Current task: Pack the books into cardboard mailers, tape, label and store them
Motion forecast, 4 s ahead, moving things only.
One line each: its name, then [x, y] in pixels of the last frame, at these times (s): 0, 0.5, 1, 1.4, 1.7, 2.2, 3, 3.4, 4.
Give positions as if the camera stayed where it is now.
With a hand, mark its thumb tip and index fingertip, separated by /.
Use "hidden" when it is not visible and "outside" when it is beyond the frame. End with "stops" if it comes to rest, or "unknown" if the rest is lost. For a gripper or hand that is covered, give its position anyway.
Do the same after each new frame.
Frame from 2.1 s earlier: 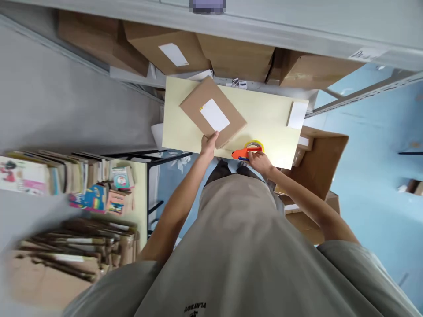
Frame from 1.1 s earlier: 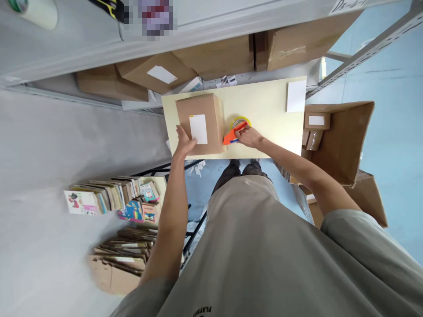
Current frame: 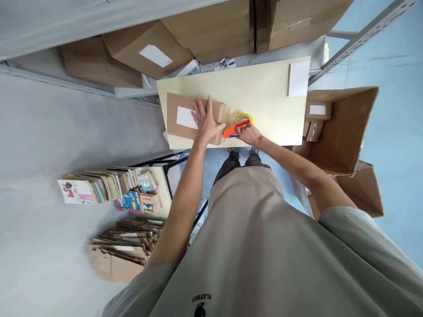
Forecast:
small brown cardboard box with white labels: [196, 118] [193, 115] [191, 115] [187, 117] [177, 116] [177, 116] [192, 120] [210, 124] [223, 113]
orange and blue tape dispenser: [238, 127] [258, 130] [237, 110] [231, 105] [240, 70] outside outside stops
left hand: [223, 126]/[211, 98] [218, 133]/[220, 123] [222, 134]/[223, 121] [225, 133]/[223, 114] [236, 105]/[237, 75] [212, 52]/[215, 15] [174, 82]/[185, 100] [194, 120]/[194, 125] [210, 125]/[207, 125]
right hand: [237, 136]/[236, 128] [254, 140]/[257, 131] [233, 115]/[236, 116] [229, 108]/[239, 108] [238, 86]/[242, 85] outside [236, 125]/[229, 124] [253, 113]/[248, 118] [241, 123]/[256, 96]

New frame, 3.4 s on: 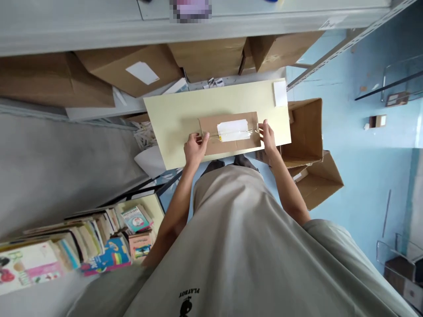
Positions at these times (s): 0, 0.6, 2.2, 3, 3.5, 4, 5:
small brown cardboard box with white labels: [230, 133] [238, 122] [244, 110] stops
white label with yellow corner: [280, 93] [280, 93] [280, 93] [280, 80] [280, 75] [305, 72] [243, 114]
left hand: [207, 132]/[204, 138] [222, 135]/[216, 136] [275, 104]/[276, 94] [276, 102]/[271, 92] [277, 102]/[271, 94] [292, 94]/[285, 88] [245, 127]/[240, 133]
right hand: [267, 119]/[253, 125] [250, 130]/[258, 107] unknown

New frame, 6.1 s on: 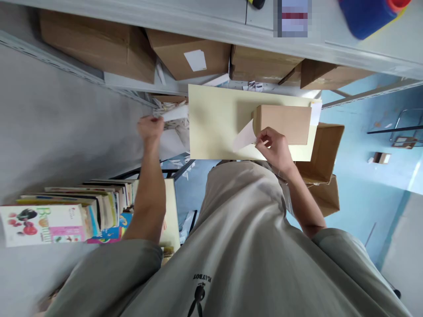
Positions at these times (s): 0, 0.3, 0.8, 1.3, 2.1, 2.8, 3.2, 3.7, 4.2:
white label with yellow corner: [245, 137] [254, 138] [285, 128] [302, 126] [304, 131] [286, 122] stops
right hand: [253, 141]/[257, 142] [258, 141]/[261, 142] [290, 118]/[287, 130] [310, 120]/[308, 122] [310, 138]/[308, 141] [289, 120]/[288, 126] [289, 125]/[287, 127] [286, 133]/[279, 127] [274, 128]/[267, 123]

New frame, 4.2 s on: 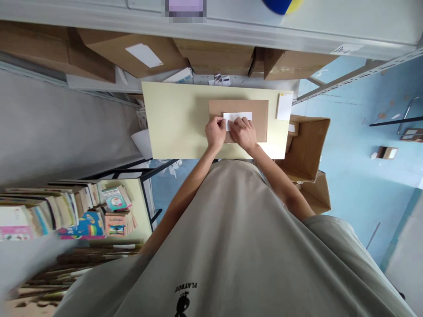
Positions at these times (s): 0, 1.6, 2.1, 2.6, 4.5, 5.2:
small brown cardboard box with white labels: [239, 121] [240, 122] [241, 124] [241, 137] [284, 143] [284, 143]
white label with yellow corner: [238, 121] [238, 123] [236, 122] hidden [310, 132] [310, 132]
left hand: [224, 119]/[224, 121] [220, 131]/[221, 119] [209, 150]/[213, 138] [217, 130]/[216, 127] [301, 156]/[299, 149] [273, 150]/[272, 145]
right hand: [231, 127]/[227, 121] [257, 135]/[253, 125] unknown

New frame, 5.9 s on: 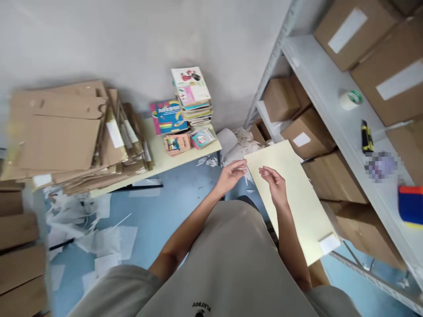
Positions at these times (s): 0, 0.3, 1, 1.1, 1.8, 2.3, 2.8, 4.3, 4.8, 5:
peach book with green title panel: hidden hidden hidden hidden hidden hidden hidden hidden [153, 80] [190, 97]
left hand: [247, 171]/[247, 163] [205, 152]/[205, 147] [167, 135]/[168, 135] [171, 141]/[170, 139] [168, 149]/[167, 148] [167, 147]/[168, 147] [174, 108]/[173, 104] unknown
right hand: [264, 170]/[261, 168] [228, 142]/[228, 143] [186, 126]/[190, 131] [192, 132]/[195, 135] [186, 149]/[190, 153] [189, 150]/[191, 151] [197, 93]/[205, 98] [192, 87]/[198, 89] [174, 83]/[181, 85] [194, 101]/[205, 100]

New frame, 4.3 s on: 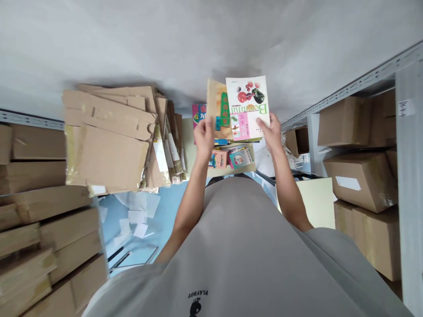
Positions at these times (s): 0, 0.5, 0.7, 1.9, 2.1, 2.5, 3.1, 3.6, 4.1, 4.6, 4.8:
peach book with green title panel: hidden [222, 121] [258, 150] [344, 256] [347, 251] [364, 263] [354, 261] [366, 266] [356, 266] [361, 267] [360, 275]
right hand: [255, 117]/[258, 111] [246, 136]/[248, 122] [265, 167]/[271, 152] [348, 272]/[340, 253] [351, 265]/[347, 254] [366, 273]/[347, 258] [369, 281]/[350, 258] [369, 278]/[347, 259] [371, 285]/[351, 260] [366, 279]/[348, 262] [374, 291]/[356, 269]

